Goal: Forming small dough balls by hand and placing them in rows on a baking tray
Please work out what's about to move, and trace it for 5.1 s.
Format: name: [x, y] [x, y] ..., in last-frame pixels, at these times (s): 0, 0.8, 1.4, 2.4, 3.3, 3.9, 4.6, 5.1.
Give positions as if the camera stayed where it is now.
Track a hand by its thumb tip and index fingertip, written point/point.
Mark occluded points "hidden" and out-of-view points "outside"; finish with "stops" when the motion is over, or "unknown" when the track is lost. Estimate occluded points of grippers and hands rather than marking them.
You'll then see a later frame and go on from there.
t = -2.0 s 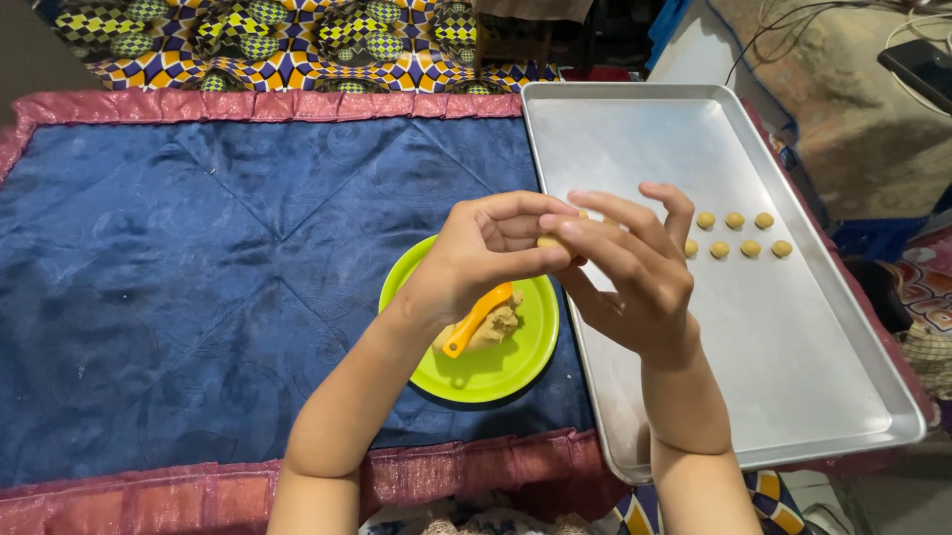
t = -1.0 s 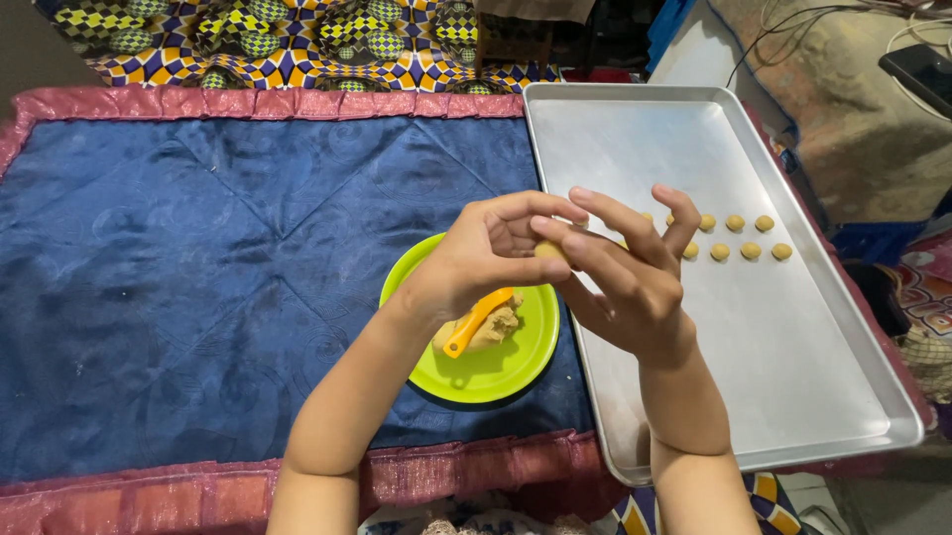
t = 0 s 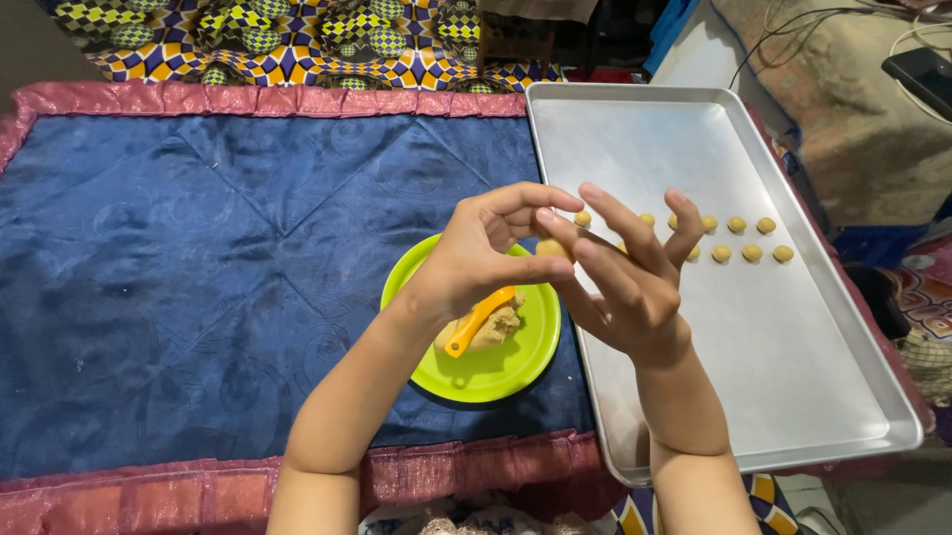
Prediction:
small round dough ball: [552, 251] [565, 266] [564, 262] hidden hidden [553, 261] [557, 266] [555, 250]
left hand: [562, 277]/[574, 210] [552, 271]/[580, 219] [552, 271]/[575, 225] [554, 276]/[576, 227] [554, 273]/[570, 230] [554, 272]/[570, 223] [547, 268]/[587, 218] [543, 248]/[579, 213]
right hand: [540, 243]/[568, 245] [541, 252]/[572, 256] [532, 256]/[568, 254] [535, 257]/[552, 267] [531, 261]/[564, 265] [542, 244]/[566, 255] [540, 252]/[574, 255] [539, 239]/[561, 235]

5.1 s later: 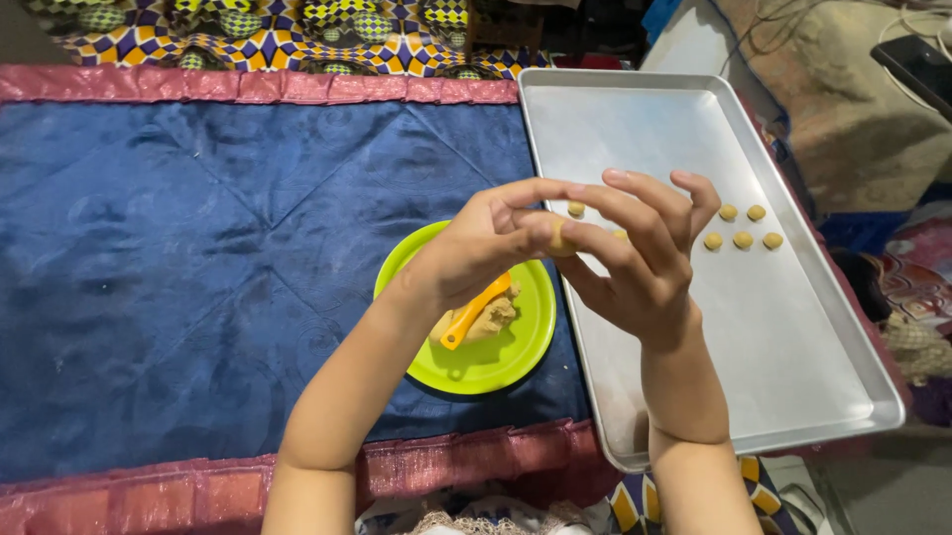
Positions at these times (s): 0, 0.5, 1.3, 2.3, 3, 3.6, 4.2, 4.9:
small round dough ball: [559, 238] [799, 190] [797, 259] [796, 262] [796, 262] [799, 262] [781, 252] [781, 252]
orange measuring spoon: [474, 308] [474, 308] [474, 308] [474, 308] [474, 308] [474, 308] [483, 275] [403, 230]
left hand: [548, 236]/[582, 200] [611, 257]/[637, 223] [604, 267]/[634, 247] [603, 262]/[628, 246] [598, 259]/[623, 244] [596, 263]/[627, 242] [478, 292]/[466, 280] [401, 246]/[398, 245]
right hand: [541, 227]/[565, 223] [785, 205]/[801, 180] [792, 265]/[797, 255] [816, 247]/[813, 232] [808, 247]/[805, 226] [809, 256]/[809, 247] [593, 231]/[584, 218] [464, 278]/[451, 260]

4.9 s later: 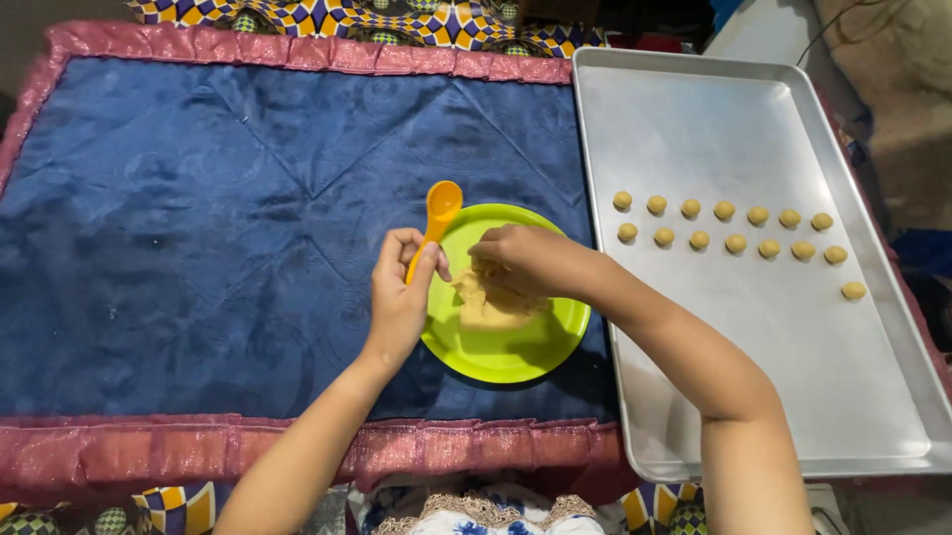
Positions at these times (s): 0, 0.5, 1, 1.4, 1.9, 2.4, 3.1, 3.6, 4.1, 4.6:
orange measuring spoon: [433, 230] [447, 237] [450, 239] [448, 237] [447, 239] [454, 240] [462, 249] [467, 251] stops
small piece of dough: hidden hidden hidden [513, 238] [540, 239] [516, 251] [537, 241] [538, 246] [553, 241] [543, 241]
left hand: [430, 246]/[426, 245] [444, 252]/[442, 253] [447, 253]/[444, 252] [444, 252]/[440, 251] [444, 252]/[440, 251] [449, 254]/[446, 253] [454, 260]/[462, 253] [459, 263]/[465, 257] stops
right hand: [493, 281]/[480, 261] [493, 264]/[487, 259] [511, 263]/[482, 239] [518, 244]/[498, 235] [537, 265]/[516, 220] [522, 249]/[496, 245] [528, 249]/[513, 239] [527, 261]/[514, 207] [529, 256]/[522, 226] [555, 253]/[520, 209]

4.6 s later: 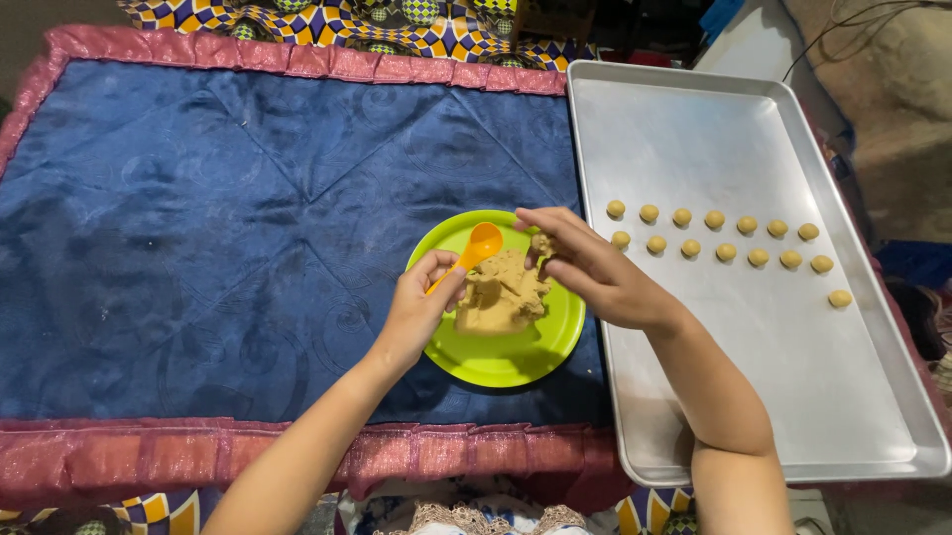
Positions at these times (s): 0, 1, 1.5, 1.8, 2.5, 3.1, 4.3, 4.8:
orange measuring spoon: [467, 259] [469, 259] [470, 261] [470, 263] [469, 262] [473, 262] [490, 293] [490, 294]
small piece of dough: [541, 245] [567, 248] [568, 250] [576, 242] [561, 240] [532, 253] [520, 273] [522, 273]
left hand: [460, 270]/[466, 263] [460, 272]/[466, 266] [462, 274]/[468, 268] [462, 274]/[469, 269] [462, 275]/[469, 268] [465, 275]/[472, 269] [486, 305]/[487, 299] [484, 305]/[490, 299]
right hand: [553, 257]/[519, 213] [566, 264]/[542, 237] [570, 258]/[549, 251] [561, 256]/[556, 248] [545, 260]/[538, 200] [525, 261]/[516, 231] [513, 280]/[508, 250] [510, 287]/[497, 271]

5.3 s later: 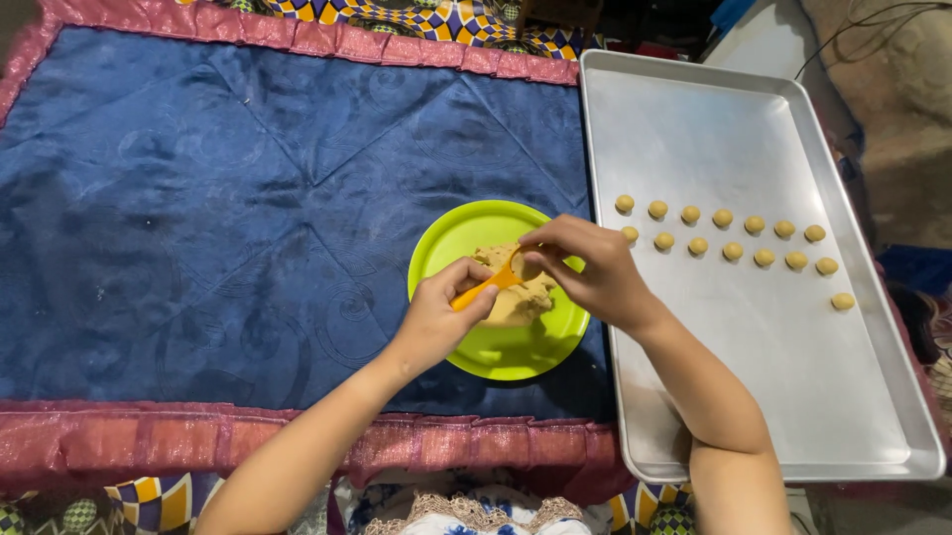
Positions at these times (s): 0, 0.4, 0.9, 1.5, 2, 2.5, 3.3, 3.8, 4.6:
orange measuring spoon: [500, 279] [497, 274] [493, 277] [495, 280] [530, 285] stops
small piece of dough: [525, 265] [522, 257] [524, 255] hidden hidden [595, 237] hidden hidden hidden
left hand: [492, 291]/[496, 281] [491, 286]/[494, 278] [491, 287]/[493, 279] [495, 290]/[498, 283] [512, 245]/[496, 201] [535, 170]/[573, 56] [603, 212]/[660, 179] [567, 192]/[646, 179] [611, 257]/[627, 184]
right hand: [527, 256]/[518, 238] [540, 230]/[520, 221] [512, 265]/[503, 237] [521, 243]/[505, 235] [573, 240]/[560, 242] [574, 252]/[574, 221] [580, 255]/[592, 151] [558, 298]/[548, 223] [556, 353]/[518, 246]

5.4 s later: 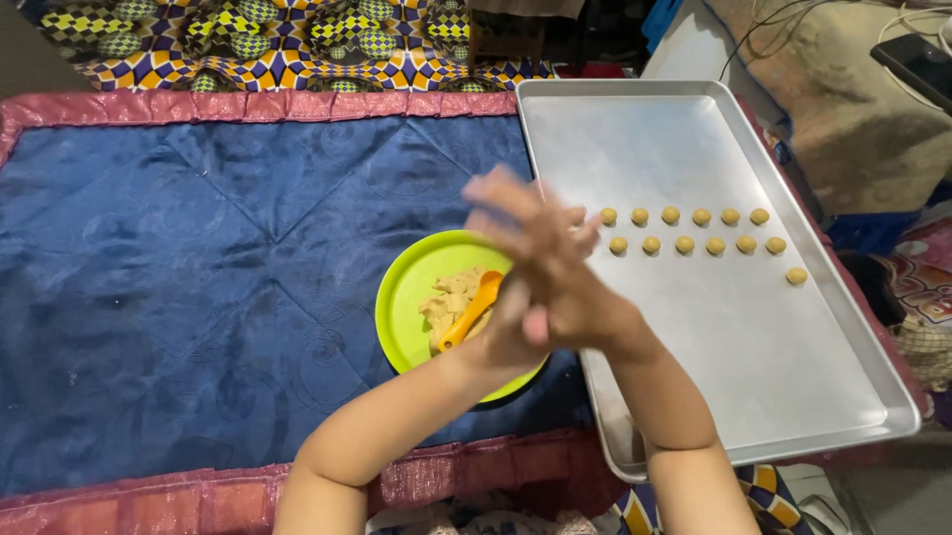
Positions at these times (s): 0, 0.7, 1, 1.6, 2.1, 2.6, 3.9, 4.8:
small piece of dough: hidden hidden hidden [534, 281] hidden hidden hidden [506, 240]
left hand: [514, 239]/[549, 195] [524, 246]/[576, 205] [539, 271]/[560, 194] [527, 232]/[567, 207] [485, 258]/[563, 186] [515, 329]/[587, 214] [485, 263]/[560, 179] [483, 187]/[534, 168]
right hand: [529, 338]/[462, 238] [523, 362]/[454, 259] [517, 388]/[448, 263] [505, 329]/[484, 211] [498, 370]/[448, 257] [515, 357]/[466, 238] [507, 353]/[453, 251] [500, 267]/[498, 218]

